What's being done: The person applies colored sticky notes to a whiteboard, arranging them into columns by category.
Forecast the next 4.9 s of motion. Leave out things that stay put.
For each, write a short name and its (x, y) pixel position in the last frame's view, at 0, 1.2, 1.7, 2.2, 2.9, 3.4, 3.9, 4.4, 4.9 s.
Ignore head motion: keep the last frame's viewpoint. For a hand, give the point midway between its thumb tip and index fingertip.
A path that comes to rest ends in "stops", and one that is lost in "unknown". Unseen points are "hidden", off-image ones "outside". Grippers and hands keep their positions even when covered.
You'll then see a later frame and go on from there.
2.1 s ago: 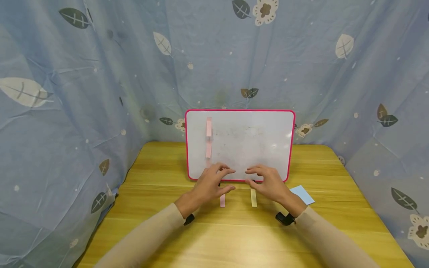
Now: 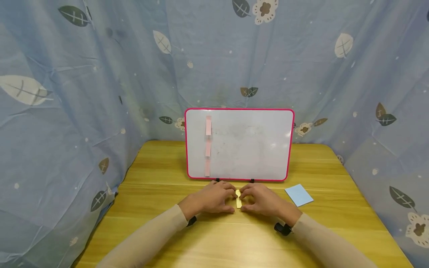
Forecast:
yellow sticky note strip: hidden hidden hidden (241, 188) (241, 184) (244, 175) (246, 165) (245, 156) (245, 144)
left hand: (234, 205) (235, 202) (236, 200) (238, 203) (238, 204) (238, 204) (237, 204) (237, 199) (236, 174)
right hand: (239, 206) (237, 201) (239, 195) (242, 187) (242, 179) (245, 173) (248, 164) (247, 157) (247, 150)

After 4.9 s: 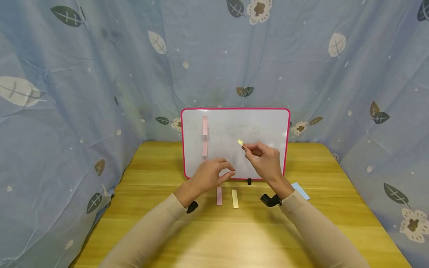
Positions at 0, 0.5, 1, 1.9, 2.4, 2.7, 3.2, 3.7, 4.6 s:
yellow sticky note strip: (241, 144) (238, 134) (233, 126) stops
left hand: (232, 174) (223, 132) (225, 113) stops
right hand: (243, 149) (238, 140) (233, 132) (231, 127) stops

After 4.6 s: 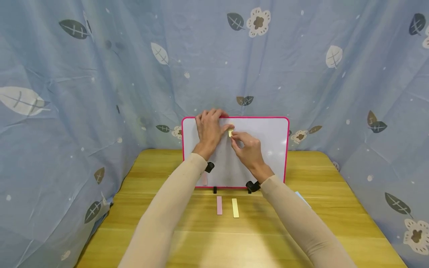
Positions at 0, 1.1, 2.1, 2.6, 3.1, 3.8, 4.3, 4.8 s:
left hand: (229, 121) (227, 122) (225, 137) (225, 163) (229, 202) (230, 214) stops
right hand: (230, 137) (230, 139) (234, 149) (232, 164) (234, 185) (234, 208) stops

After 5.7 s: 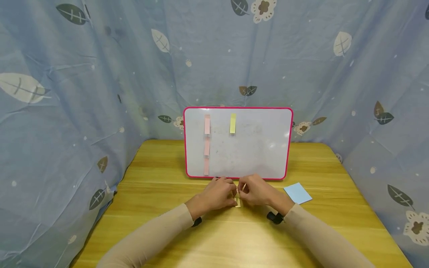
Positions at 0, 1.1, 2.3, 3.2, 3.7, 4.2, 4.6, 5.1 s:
yellow sticky note strip: (238, 194) (239, 188) (239, 181) (242, 170) (241, 160) (241, 153) (240, 150) (238, 148)
left hand: (234, 201) (235, 204) (235, 204) (235, 204) (236, 200) (236, 180) (231, 156) (225, 126)
right hand: (238, 193) (238, 183) (240, 176) (246, 167) (245, 160) (244, 157) (241, 156) (239, 155)

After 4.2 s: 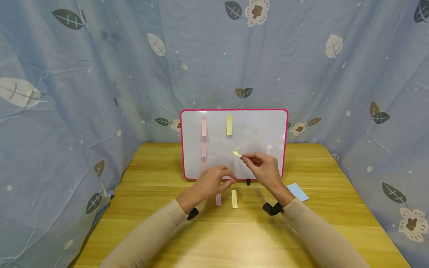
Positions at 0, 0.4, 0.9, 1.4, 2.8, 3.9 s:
yellow sticky note strip: (237, 154) (236, 151) (235, 149) (232, 148) (229, 146) (228, 146)
left hand: (233, 181) (228, 158) (221, 128) (221, 117) (224, 124) (225, 124)
right hand: (241, 158) (238, 157) (235, 156) (233, 154) (228, 151) (227, 153)

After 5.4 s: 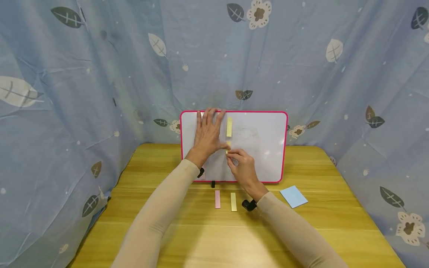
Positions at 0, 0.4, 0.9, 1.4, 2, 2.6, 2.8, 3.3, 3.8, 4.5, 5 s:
left hand: (225, 129) (224, 130) (226, 130) (225, 132) (225, 140) (225, 153) (226, 158) (226, 176) (226, 195) (228, 205) (228, 206)
right hand: (225, 156) (224, 156) (225, 158) (226, 160) (228, 161) (234, 164) (235, 166) (237, 174) (237, 183) (236, 190) (235, 197)

